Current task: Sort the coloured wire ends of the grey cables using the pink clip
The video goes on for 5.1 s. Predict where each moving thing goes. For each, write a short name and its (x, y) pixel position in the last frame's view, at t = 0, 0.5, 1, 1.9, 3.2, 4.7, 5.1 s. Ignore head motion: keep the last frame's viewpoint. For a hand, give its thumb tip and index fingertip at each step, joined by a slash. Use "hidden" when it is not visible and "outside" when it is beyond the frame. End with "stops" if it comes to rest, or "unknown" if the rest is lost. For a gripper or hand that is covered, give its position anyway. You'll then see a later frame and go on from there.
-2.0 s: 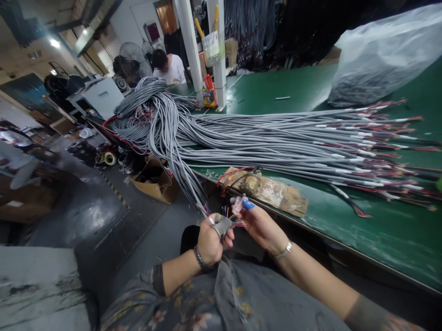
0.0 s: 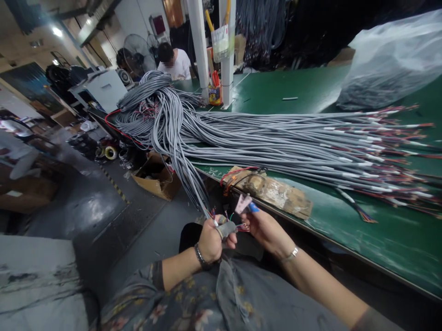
left hand: (237, 221)/(231, 231) (241, 214)/(235, 223) (240, 218)/(234, 227) (240, 223)/(235, 232) (237, 219)/(231, 225) (241, 221)/(232, 227) (244, 219)/(235, 225)

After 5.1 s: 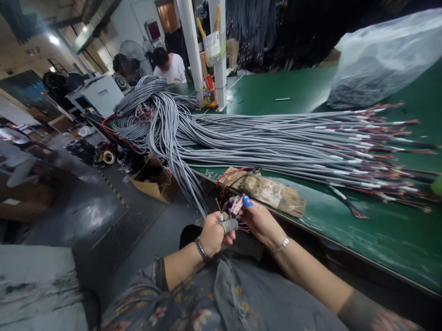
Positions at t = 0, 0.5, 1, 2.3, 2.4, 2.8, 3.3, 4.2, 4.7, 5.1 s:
left hand: (240, 220)/(232, 226) (237, 224)/(228, 231) (238, 227)/(229, 233) (234, 216)/(227, 224) stops
right hand: (243, 196)/(239, 210) (247, 196)/(236, 206) (229, 222)/(232, 224) (243, 197)/(238, 207) (243, 197)/(238, 207) (244, 198)/(236, 205) (245, 198)/(236, 205) (242, 198)/(235, 208) (246, 196)/(230, 203) (250, 197)/(232, 208)

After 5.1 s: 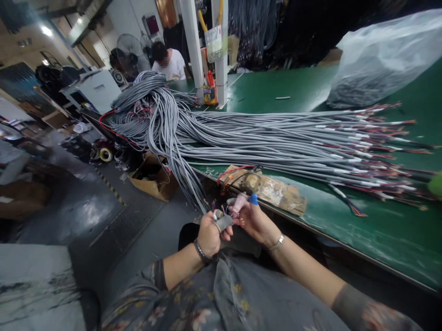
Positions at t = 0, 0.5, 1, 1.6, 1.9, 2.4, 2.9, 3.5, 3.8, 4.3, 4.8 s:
left hand: (232, 214)/(226, 222) (244, 232)/(233, 234) (236, 221)/(230, 229) (229, 219)/(227, 229) (230, 218)/(228, 226) (238, 216)/(234, 224) (237, 217)/(233, 225) (234, 216)/(232, 225) (236, 214)/(232, 222) (237, 216)/(233, 225) (231, 211)/(230, 220)
right hand: (252, 195)/(233, 206) (230, 224)/(235, 227) (235, 221)/(236, 225) (228, 217)/(234, 224) (246, 202)/(238, 210) (243, 196)/(239, 208) (244, 195)/(238, 206) (241, 198)/(238, 206) (244, 195)/(238, 207) (245, 193)/(235, 202) (242, 197)/(237, 207)

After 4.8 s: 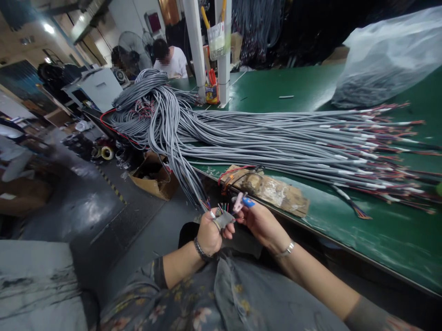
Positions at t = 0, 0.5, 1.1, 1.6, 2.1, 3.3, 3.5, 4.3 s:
left hand: (232, 212)/(230, 220) (232, 215)/(230, 223) (231, 219)/(228, 228) (234, 222)/(230, 232) (234, 213)/(232, 221) (232, 217)/(229, 222) (231, 213)/(228, 221) (236, 215)/(231, 222)
right hand: (243, 198)/(238, 207) (242, 205)/(236, 216) (232, 215)/(238, 222) (239, 206)/(245, 213) (247, 193)/(231, 201) (248, 195)/(239, 201) (246, 195)/(237, 202) (249, 194)/(235, 201)

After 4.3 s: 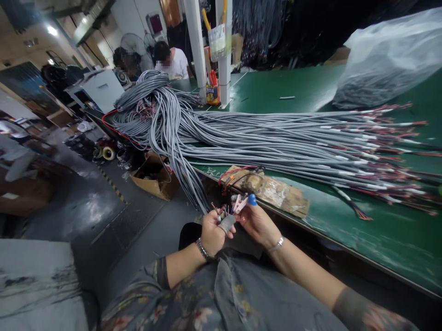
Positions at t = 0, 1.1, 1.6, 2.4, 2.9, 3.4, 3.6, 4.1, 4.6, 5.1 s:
left hand: (236, 215)/(231, 222) (239, 226)/(232, 231) (233, 220)/(229, 229) (230, 218)/(227, 227) (235, 216)/(232, 224) (237, 213)/(233, 223) (235, 216)/(232, 224) (233, 212)/(229, 219) (235, 212)/(231, 221) (233, 217)/(229, 224)
right hand: (249, 194)/(235, 202) (233, 219)/(235, 225) (233, 220)/(235, 224) (232, 218)/(237, 224) (243, 202)/(240, 212) (248, 195)/(235, 201) (252, 193)/(235, 203) (246, 198)/(238, 203) (249, 195)/(234, 201) (254, 199)/(238, 206)

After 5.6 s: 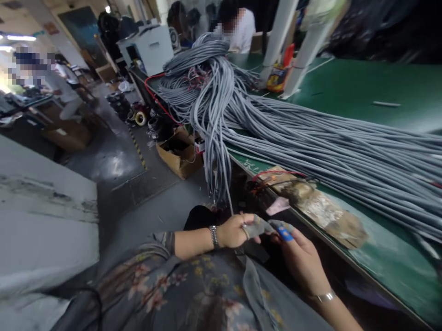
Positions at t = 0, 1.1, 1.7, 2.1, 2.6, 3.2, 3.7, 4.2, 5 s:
grey cable with coloured wire ends: (230, 202) (221, 205) (223, 201) (222, 202) (225, 203) (223, 201) (224, 196) (228, 190) (229, 196)
left hand: (266, 227)/(269, 234) (273, 238)/(257, 235) (265, 224)/(256, 228) (266, 221)/(255, 227) (268, 228)/(254, 234) (264, 221)/(252, 227) (256, 215)/(245, 220) (266, 215)/(255, 218) (266, 221)/(257, 222)
right hand: (277, 228)/(270, 224) (265, 227)/(266, 230) (267, 223)/(267, 228) (263, 223)/(264, 229) (264, 220)/(263, 226) (264, 220)/(263, 224) (285, 211)/(273, 219) (287, 201)/(267, 212) (290, 197)/(266, 200)

